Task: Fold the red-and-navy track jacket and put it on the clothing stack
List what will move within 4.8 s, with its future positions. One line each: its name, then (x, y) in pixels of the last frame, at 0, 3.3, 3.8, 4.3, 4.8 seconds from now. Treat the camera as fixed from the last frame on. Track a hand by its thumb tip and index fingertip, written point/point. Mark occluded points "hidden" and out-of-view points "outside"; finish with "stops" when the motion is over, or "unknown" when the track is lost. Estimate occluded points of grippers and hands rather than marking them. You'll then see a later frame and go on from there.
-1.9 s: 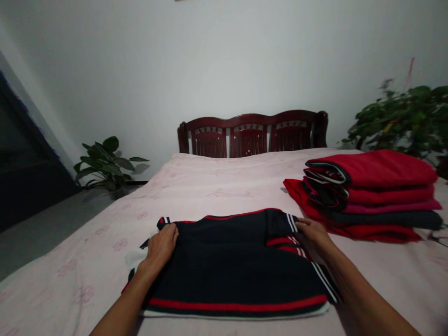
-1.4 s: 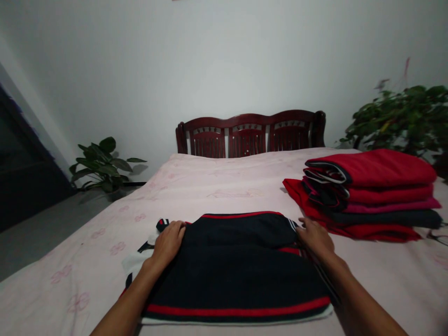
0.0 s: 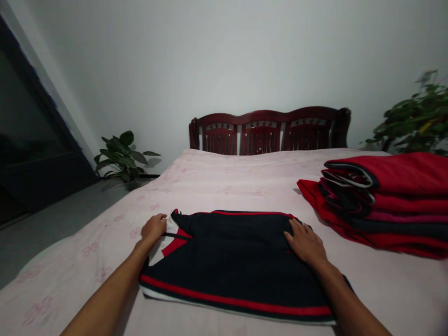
red-and-navy track jacket: (238, 259) (237, 235) (239, 234) (238, 231) (233, 230)
left hand: (165, 218)/(167, 215) (165, 209)/(164, 211) (154, 252)/(159, 243) (152, 246)/(156, 242) (152, 247)/(155, 250)
right hand: (286, 230)/(290, 220) (288, 202)/(290, 198) (242, 262)/(238, 245) (246, 255)/(242, 250) (265, 263)/(252, 252)

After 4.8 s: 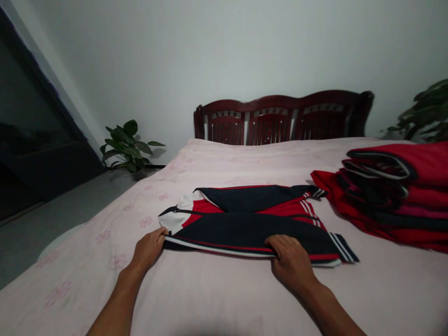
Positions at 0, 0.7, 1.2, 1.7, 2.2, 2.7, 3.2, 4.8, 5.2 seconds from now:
left hand: (163, 237)/(166, 239) (195, 220)/(198, 218) (185, 223)/(185, 219) (178, 232)/(178, 231) (175, 232)/(171, 227) (170, 234)/(166, 236) (167, 239)/(165, 237) (150, 248)/(154, 248) (215, 226)/(222, 220)
right hand: (281, 256)/(266, 245) (287, 190)/(282, 184) (308, 226)/(313, 226) (320, 228)/(326, 233) (321, 226)/(322, 226) (300, 232)/(297, 222) (248, 219)/(244, 214) unknown

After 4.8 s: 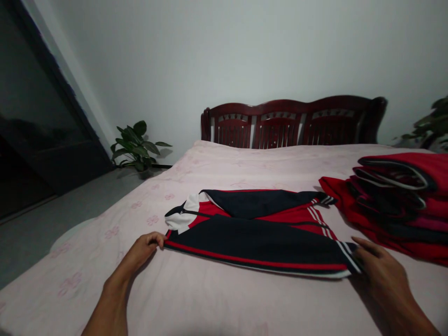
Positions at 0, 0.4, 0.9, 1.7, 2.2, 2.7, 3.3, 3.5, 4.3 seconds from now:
left hand: (156, 246)/(160, 247) (221, 228)/(227, 222) (222, 229)/(217, 215) stops

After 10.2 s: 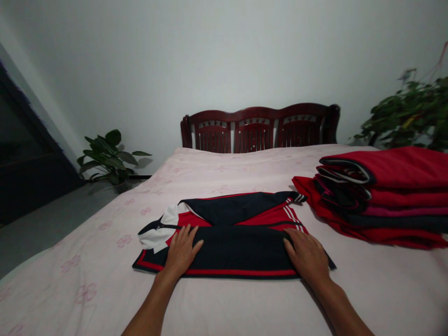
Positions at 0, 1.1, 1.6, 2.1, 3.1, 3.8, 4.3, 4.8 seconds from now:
left hand: (201, 241)/(197, 227) (200, 242)/(197, 227) (200, 242)/(197, 228) (197, 227)/(199, 222) (191, 211)/(192, 213) (191, 207)/(193, 209) (202, 205)/(202, 202) (199, 215)/(195, 205)
right hand: (288, 238)/(285, 231) (291, 218)/(288, 218) unknown

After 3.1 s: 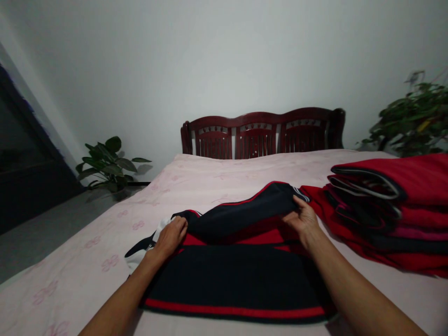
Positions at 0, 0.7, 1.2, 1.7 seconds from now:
left hand: (187, 226)/(188, 229) (188, 221)/(189, 223) (200, 219)/(200, 215) (197, 230)/(193, 218)
right hand: (289, 199)/(287, 195) (292, 210)/(289, 204) (291, 215)/(290, 211) unknown

